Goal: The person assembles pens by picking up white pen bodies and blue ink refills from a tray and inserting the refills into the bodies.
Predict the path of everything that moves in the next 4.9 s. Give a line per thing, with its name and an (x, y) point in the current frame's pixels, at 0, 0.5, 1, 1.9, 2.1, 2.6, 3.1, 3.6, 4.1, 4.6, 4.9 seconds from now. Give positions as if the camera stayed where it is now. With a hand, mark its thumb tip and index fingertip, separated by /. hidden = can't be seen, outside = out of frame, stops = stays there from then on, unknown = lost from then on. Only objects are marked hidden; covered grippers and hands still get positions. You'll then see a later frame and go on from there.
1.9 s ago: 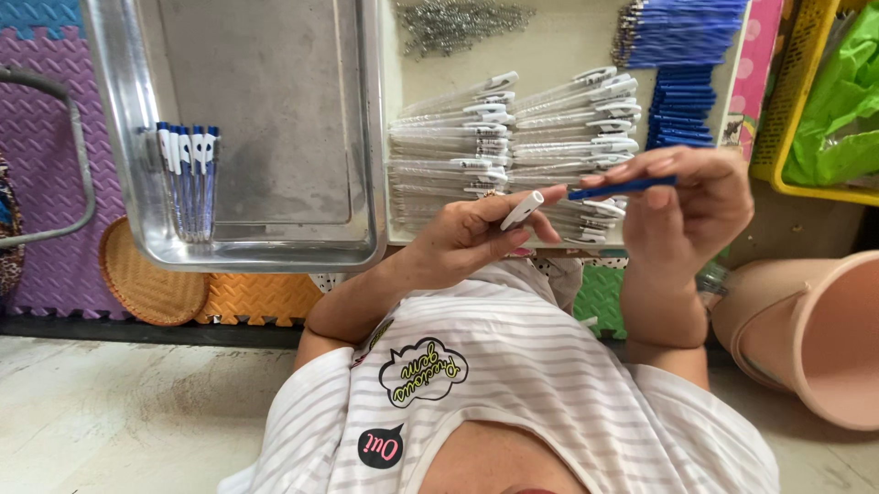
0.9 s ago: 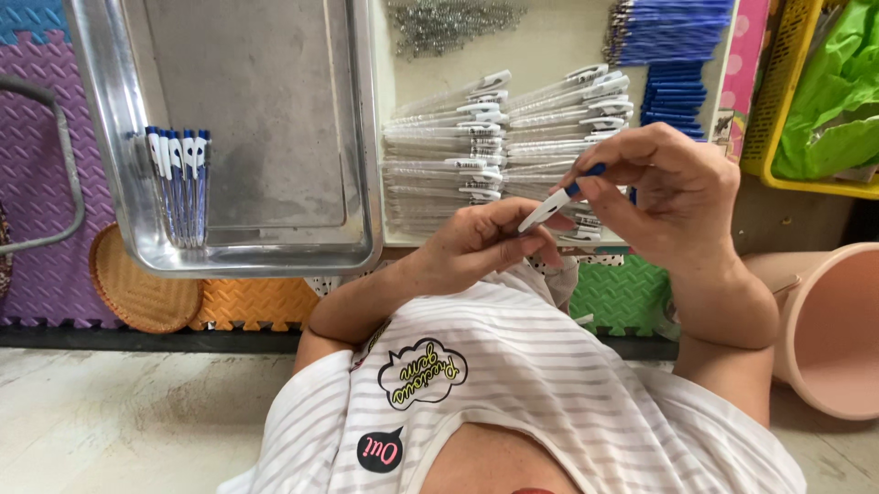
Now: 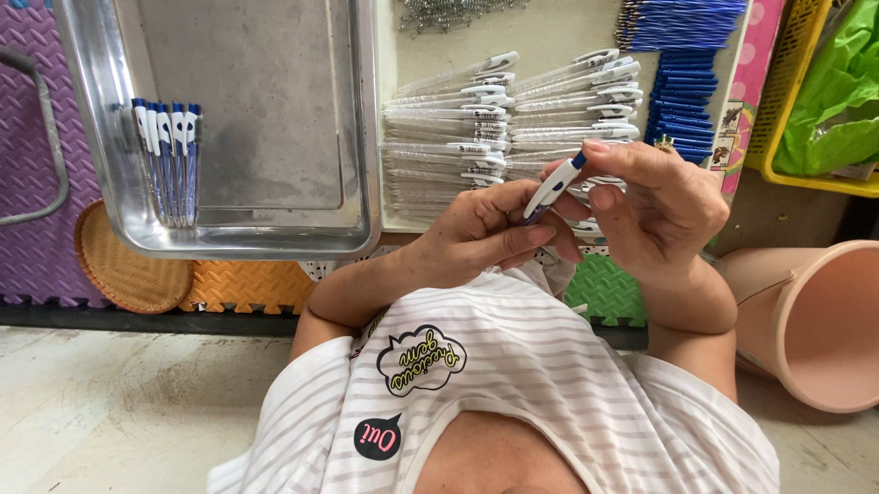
clear pen body with white clip: (545, 196) (538, 182) (545, 156) (534, 159) (533, 159) (508, 157) (511, 156) (326, 138) (204, 126) (183, 137) (190, 153)
blue pen plunger: (578, 161) (575, 147) (575, 116) (558, 121) (554, 121) (533, 90) (534, 113) hidden hidden hidden hidden
left hand: (545, 231)/(581, 209) (541, 207)/(563, 171) (529, 193)/(550, 164) (518, 197)/(541, 164) (519, 196)/(539, 165) (510, 189)/(535, 165) (506, 196)/(532, 172) (404, 156)/(407, 148) (211, 156)/(188, 137) (198, 164)/(175, 164) (316, 89)/(309, 92)
right hand: (599, 191)/(599, 150) (512, 193)/(538, 140) (516, 172)/(553, 106) (516, 174)/(515, 137) (507, 176)/(508, 142) (556, 164)/(540, 90) (504, 173)/(528, 102) (535, 192)/(595, 97) (603, 184)/(639, 117) (647, 185)/(687, 129) (707, 183)/(718, 150)

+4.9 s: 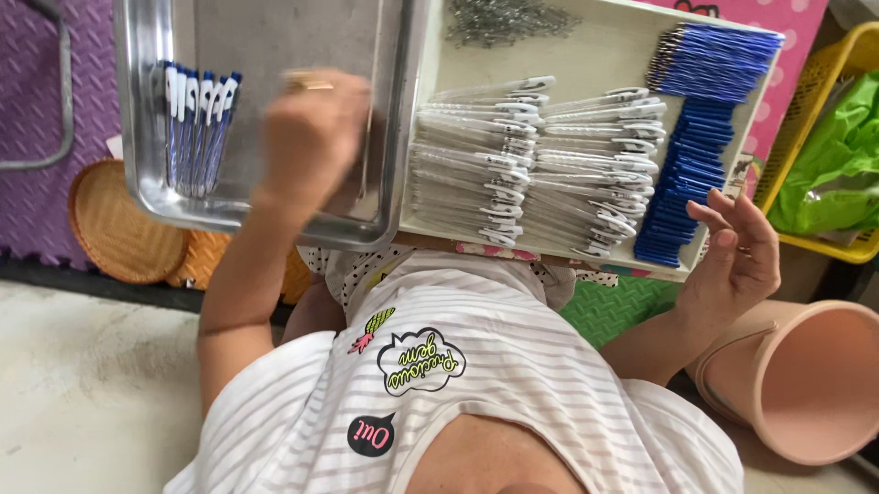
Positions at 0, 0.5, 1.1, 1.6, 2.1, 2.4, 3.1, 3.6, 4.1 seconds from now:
small metal spring: hidden hidden hidden hidden hidden (575, 59) (605, 134) (619, 174) (595, 261)
thin blue ink refill: hidden hidden hidden hidden hidden hidden (657, 139) (656, 186) (635, 248)
left hand: (367, 89)/(360, 91) (545, 38)/(555, 14) (530, 20)/(549, 22) (545, 27)/(556, 22) (552, 32)/(566, 26) (572, 71)/(585, 57) (599, 140)/(615, 131) (603, 174)/(615, 171) (553, 234)/(585, 189)
right hand: (727, 232)/(740, 202) (727, 233)/(731, 207) (726, 232)/(731, 205) (750, 137)/(751, 125) (723, 92)/(709, 96) (738, 95)/(737, 95) (675, 140)/(663, 139) (671, 198)/(681, 180) (665, 246)/(658, 235)

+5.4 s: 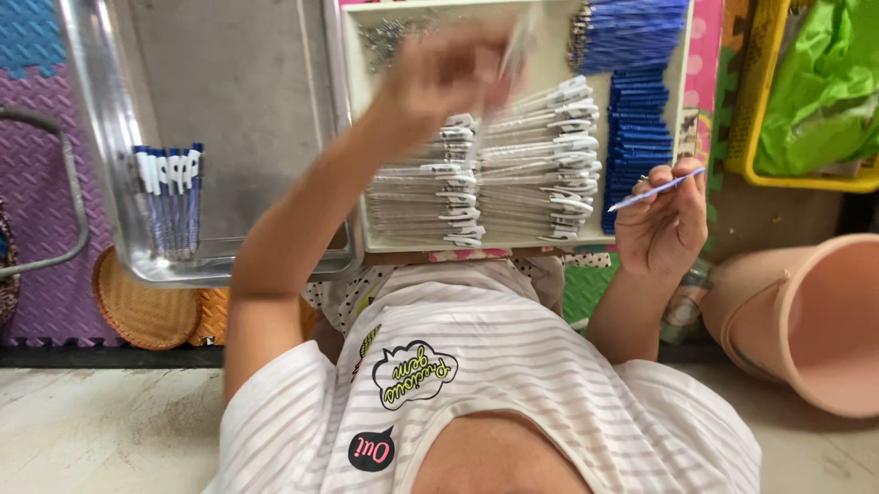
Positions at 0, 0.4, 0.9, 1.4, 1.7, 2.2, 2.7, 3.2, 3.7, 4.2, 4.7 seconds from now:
small metal spring: (621, 204) (515, 210) (513, 210) hidden hidden hidden hidden hidden hidden hidden hidden
thin blue ink refill: (658, 189) (569, 189) (560, 187) hidden hidden hidden hidden hidden hidden hidden hidden
clear pen body with white clip: (505, 69) (453, 250) (456, 250) (463, 225) (463, 225) (461, 219) (460, 218) (480, 215) (482, 224) (492, 233) (489, 231)
blue pen plunger: hidden hidden hidden hidden hidden hidden hidden (570, 201) (526, 213) (533, 174) (509, 188)
left hand: (507, 91)/(519, 69) (462, 244)/(482, 213) (465, 253)/(486, 216) (468, 232)/(477, 194) (463, 236)/(470, 205) (461, 231)/(466, 195) (459, 229)/(464, 193) (483, 229)/(486, 187) (491, 239)/(490, 195) (493, 246)/(502, 204) (490, 247)/(496, 204)
right hand: (687, 184)/(681, 170) (610, 181)/(603, 168) (584, 180)/(581, 169) (500, 192)/(488, 182) (603, 163)/(597, 152) (689, 97)/(677, 89) (695, 72)/(677, 62) (596, 199)/(598, 195) (552, 208)/(555, 189) (542, 160)/(545, 140) (502, 194)/(499, 169)

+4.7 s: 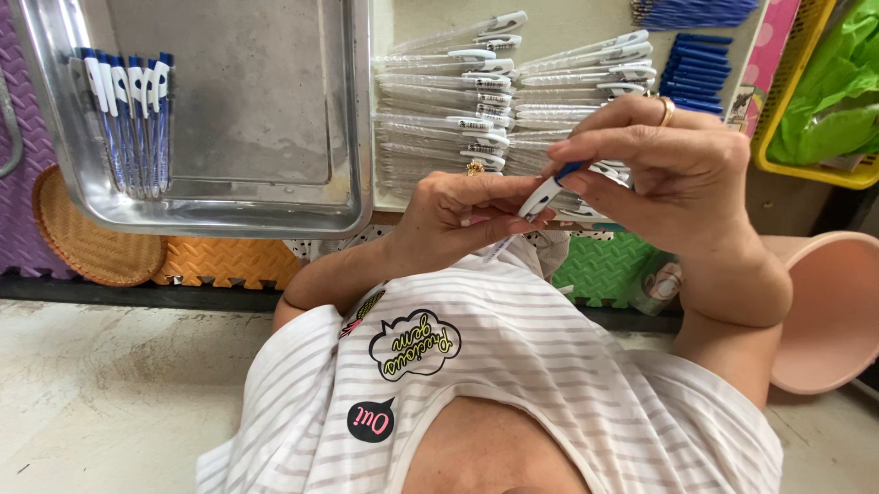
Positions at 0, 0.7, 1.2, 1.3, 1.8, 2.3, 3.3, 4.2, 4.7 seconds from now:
clear pen body with white clip: (529, 213) (538, 183) (534, 182) (534, 183) (545, 165) (530, 171) (517, 144) (495, 153) (282, 100)
blue pen plunger: (569, 170) (592, 130) (586, 130) (583, 133) (589, 123) (585, 131) (569, 97) (543, 111) (307, 37)
left hand: (526, 231)/(543, 184) (522, 232)/(542, 178) (523, 231)/(542, 177) (524, 229)/(542, 177) (529, 193)/(536, 151) (521, 190)/(530, 155) (509, 176)/(518, 135) (486, 168)/(492, 139) (314, 107)/(292, 89)
right hand: (559, 175)/(561, 146) (611, 151)/(613, 112) (586, 174)/(599, 112) (579, 178)/(591, 117) (503, 181)/(511, 135) (605, 95)/(487, 127) (530, 108)/(502, 50) (456, 159)/(444, 77) (588, 175)/(594, 123)

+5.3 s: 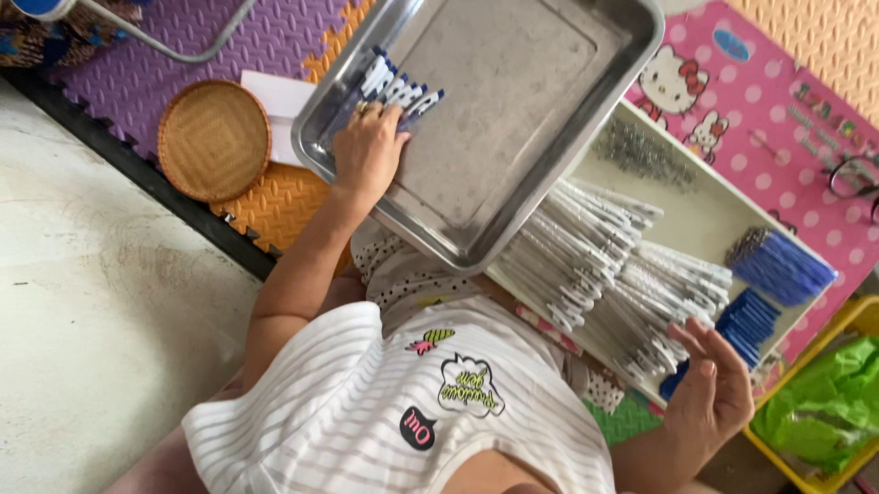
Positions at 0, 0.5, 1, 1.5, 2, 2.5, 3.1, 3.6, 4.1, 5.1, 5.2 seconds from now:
small metal spring: hidden hidden hidden hidden hidden hidden hidden (668, 169) (695, 239) (693, 309) (697, 310)
thin blue ink refill: hidden hidden hidden hidden hidden hidden hidden (799, 311) (758, 322) (768, 354) (749, 344)
left hand: (407, 136)/(397, 114) (394, 131)/(387, 118) (506, 150)/(505, 141) (638, 181)/(650, 187) (621, 156)/(636, 164) (631, 162)/(647, 170) (649, 169)/(665, 171) (659, 166)/(675, 168) (691, 250)/(706, 243) (682, 314)/(696, 308) (682, 310)/(698, 306)
right hand: (709, 368)/(712, 337) (692, 362)/(697, 339) (756, 408)/(756, 388) (777, 419)/(778, 397) (777, 418)/(778, 394) (822, 313)/(820, 304) (820, 299)/(811, 303) (829, 346)/(843, 352) (819, 360)/(832, 374) (788, 366)/(785, 358) (765, 355)/(761, 344)

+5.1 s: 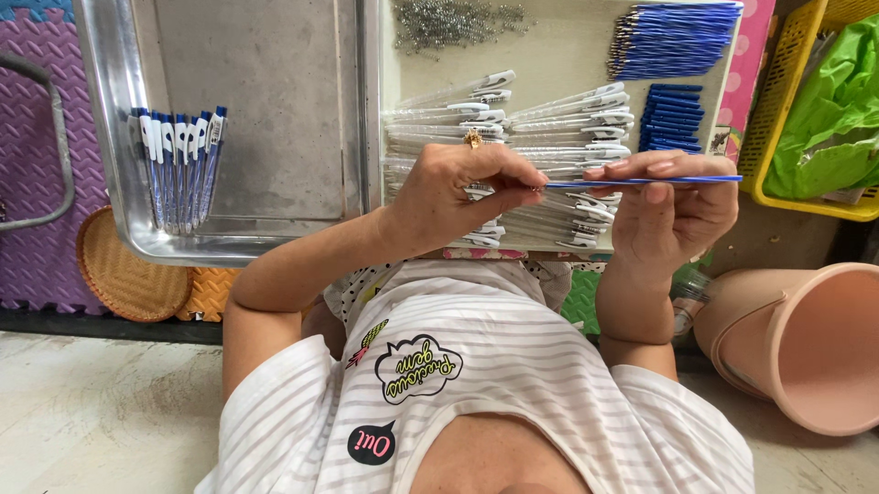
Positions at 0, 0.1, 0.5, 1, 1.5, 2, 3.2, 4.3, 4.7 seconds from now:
small metal spring: (541, 185) (545, 183) hidden hidden hidden (633, 198) hidden hidden hidden
thin blue ink refill: (641, 181) (625, 179) (559, 171) (757, 215) (727, 199) (676, 187) (574, 146) hidden hidden
clear pen body with white clip: hidden hidden hidden hidden hidden (519, 97) (520, 177) (489, 202) (493, 189)
left hand: (535, 197)/(543, 182) (534, 192)/(541, 180) (549, 221)/(560, 153) (551, 84)/(565, 87) (469, 78)/(482, 74) (512, 111)/(544, 82) (518, 194)/(545, 159) (490, 220)/(500, 183) (500, 205)/(506, 168)
right hand: (662, 186)/(664, 173) (640, 184)/(640, 169) (580, 169)/(566, 163) (769, 213)/(767, 199) (738, 202)/(735, 189) (695, 188)/(689, 179) (565, 154)/(584, 136) (737, 80)/(728, 90) (576, 214)/(587, 192)

